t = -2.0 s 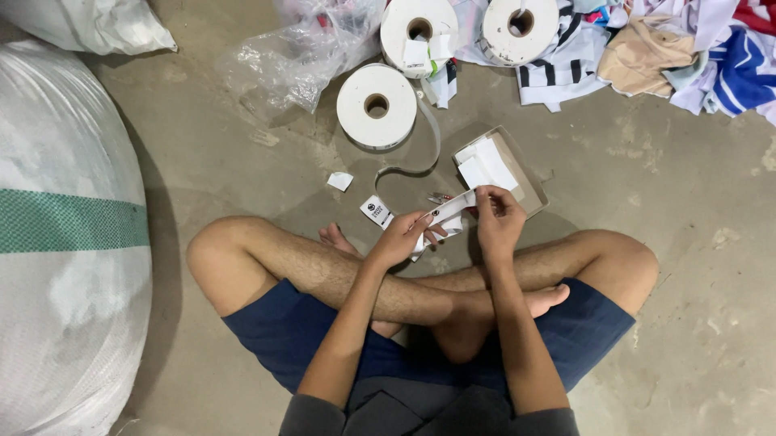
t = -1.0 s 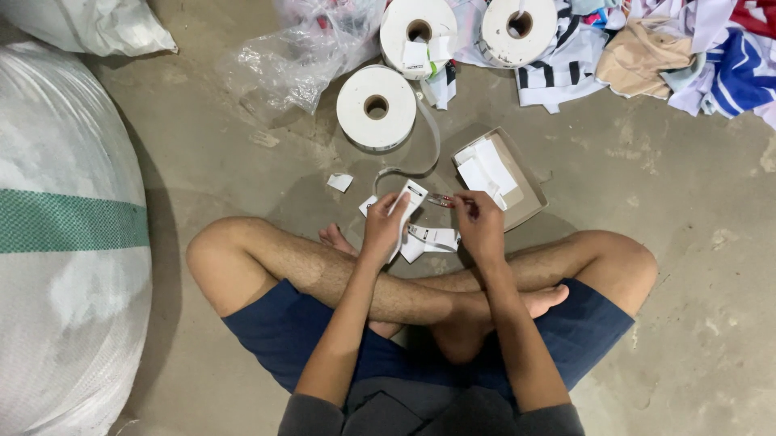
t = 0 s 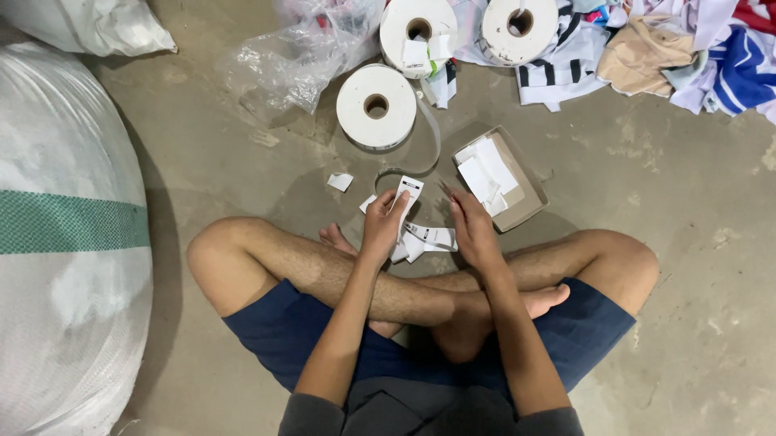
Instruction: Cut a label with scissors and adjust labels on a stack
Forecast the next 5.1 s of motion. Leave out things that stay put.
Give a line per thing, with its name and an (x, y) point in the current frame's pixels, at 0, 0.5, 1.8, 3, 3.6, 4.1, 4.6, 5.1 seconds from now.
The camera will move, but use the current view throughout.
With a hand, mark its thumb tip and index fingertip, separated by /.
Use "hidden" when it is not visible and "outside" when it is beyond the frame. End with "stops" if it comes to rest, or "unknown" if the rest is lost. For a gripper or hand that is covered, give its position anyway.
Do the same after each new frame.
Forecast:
printed white label strip: (404, 210) (405, 209) (413, 212) (415, 215) (414, 225) stops
left hand: (407, 192)/(409, 191) (408, 194)/(412, 192) (427, 202)/(422, 200) (433, 213)/(427, 210) (419, 202)/(418, 200) (419, 203)/(419, 202) (427, 208)/(427, 205) (426, 212)/(423, 209)

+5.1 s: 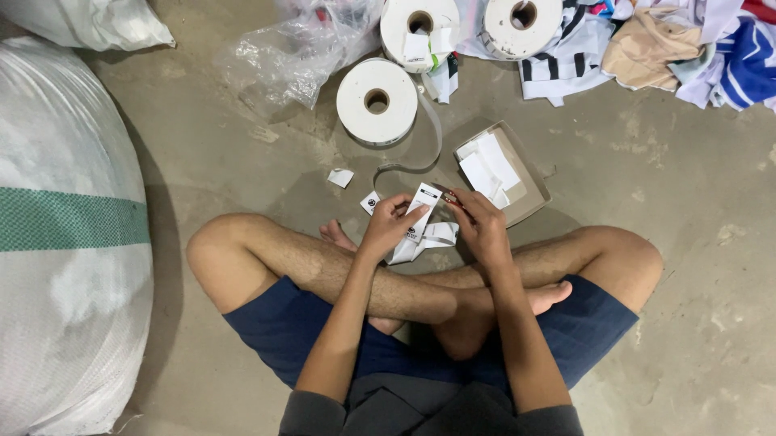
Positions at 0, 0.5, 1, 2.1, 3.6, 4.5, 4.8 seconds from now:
small red thread scissors: (449, 196) (448, 199) (446, 200) (441, 211) stops
right hand: (447, 205)/(449, 186) (448, 206)/(448, 188) (443, 209)/(445, 189) (440, 216)/(439, 201) stops

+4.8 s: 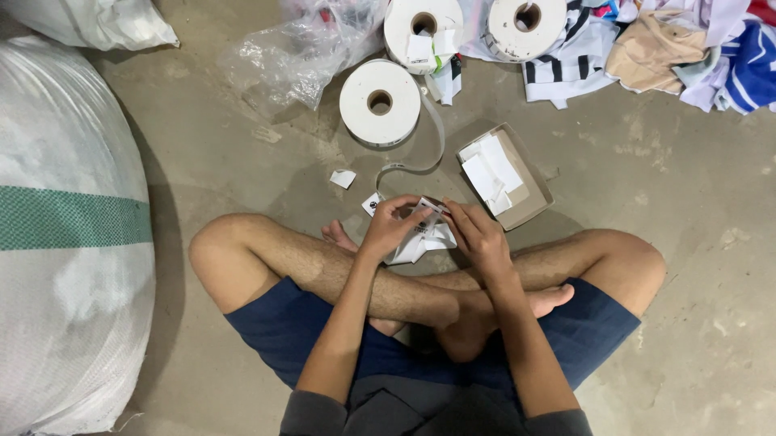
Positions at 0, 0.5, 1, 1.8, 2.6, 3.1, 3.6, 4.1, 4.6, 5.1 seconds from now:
printed white label strip: (422, 223) (423, 225) (415, 225) (433, 218) (424, 214) (418, 203) (401, 194) (418, 211) (423, 216) (426, 214)
small red thread scissors: (444, 211) (445, 208) (455, 196) hidden hidden hidden hidden (448, 241) stops
cut white label piece: hidden hidden hidden hidden hidden hidden (441, 223) (507, 165) (496, 154) (511, 154)
left hand: (431, 212)/(430, 202) (429, 205)/(432, 204) (418, 197)/(420, 197) (416, 195)/(435, 189) (423, 204)/(420, 179) (411, 192)/(406, 170) (381, 181)/(368, 169) (409, 202)/(416, 192) (418, 213)/(428, 202) (421, 210)/(430, 197)
right hand: (444, 216)/(444, 201) (444, 214)/(444, 199) (454, 203)/(460, 187) (452, 206)/(448, 201) (442, 209)/(442, 207) (432, 216)/(427, 220) (448, 218)/(447, 230) (508, 170)/(512, 173) (512, 176)/(504, 169) (521, 164)/(521, 170)

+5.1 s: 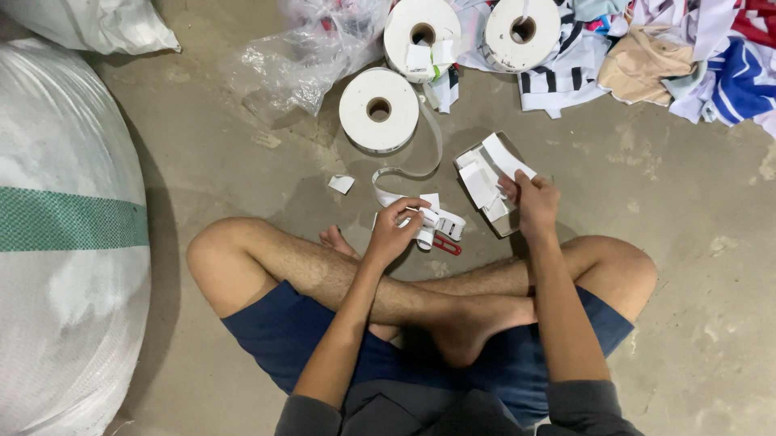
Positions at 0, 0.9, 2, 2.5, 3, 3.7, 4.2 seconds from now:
printed white label strip: (424, 218) (441, 212) (407, 220) (415, 215) (418, 218) (425, 223) (433, 215)
left hand: (420, 215)/(429, 202) (431, 214)/(433, 192) (388, 182)/(392, 167) (404, 189)/(406, 172) (403, 190)/(400, 167) (422, 203)/(421, 179) (431, 212)/(430, 182)
right hand: (516, 171)/(517, 176) (446, 212)/(445, 217) (417, 260)/(413, 257) (455, 218)/(453, 224) (422, 237)/(418, 244) (422, 234)/(418, 242) (434, 217)/(431, 216)

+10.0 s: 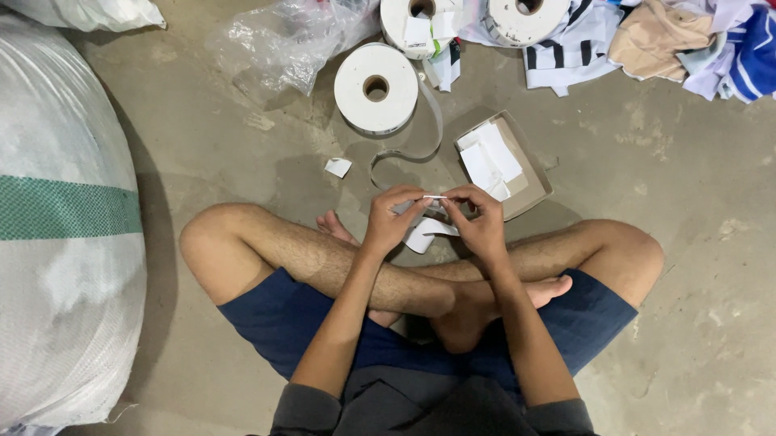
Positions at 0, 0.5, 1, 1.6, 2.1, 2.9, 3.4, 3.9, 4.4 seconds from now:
printed white label strip: (433, 202) (433, 202) (433, 202) (432, 207) (433, 204) (435, 208) (435, 208) (425, 220) (426, 219)
left hand: (430, 199)/(434, 192) (427, 197)/(431, 192) (428, 197)/(432, 194) (433, 202)/(437, 199) (419, 190)/(424, 189) (439, 210)/(439, 212) (442, 211)/(447, 205) (430, 199)/(434, 196) (428, 198)/(432, 196)

